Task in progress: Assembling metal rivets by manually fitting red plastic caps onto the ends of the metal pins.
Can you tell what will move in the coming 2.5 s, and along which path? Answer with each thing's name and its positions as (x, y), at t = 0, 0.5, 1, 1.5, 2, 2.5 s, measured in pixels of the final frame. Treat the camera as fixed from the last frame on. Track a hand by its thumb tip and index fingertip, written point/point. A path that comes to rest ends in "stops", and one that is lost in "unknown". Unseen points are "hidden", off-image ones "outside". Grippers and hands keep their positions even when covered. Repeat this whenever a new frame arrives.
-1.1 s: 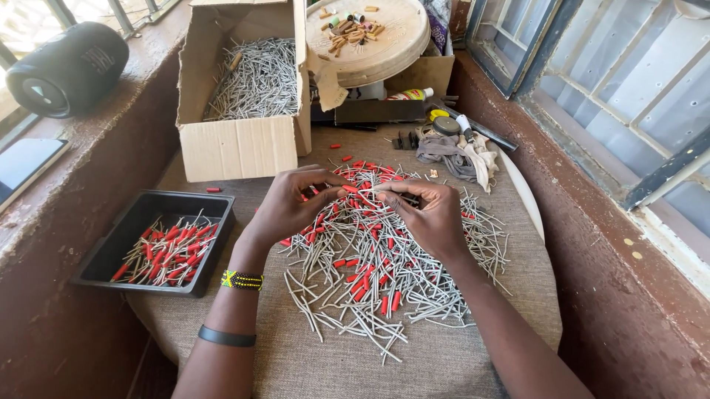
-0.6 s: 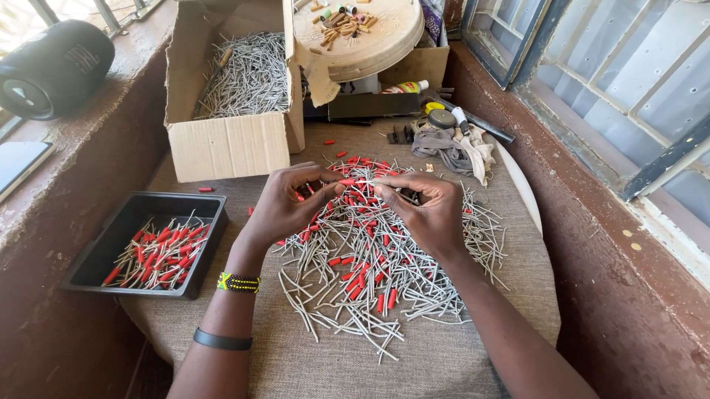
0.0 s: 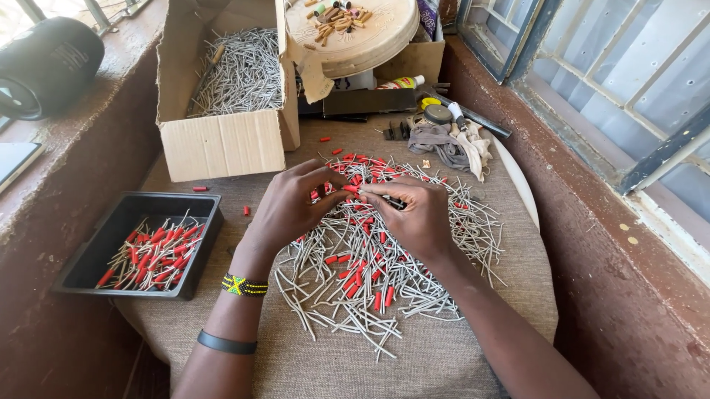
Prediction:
thin metal pin: (367, 193) (360, 186) (366, 181) (367, 186) (372, 190) (368, 177)
left hand: (352, 195)/(350, 182) (339, 185)/(344, 178) (345, 188)/(352, 181) (350, 189)/(353, 184) (359, 191)/(361, 188) (347, 183)/(350, 179)
right hand: (367, 194)/(359, 187) (373, 186)/(371, 183) (375, 180)/(372, 177) (374, 182)/(373, 179) (375, 190)/(371, 190) (381, 179)/(372, 175)

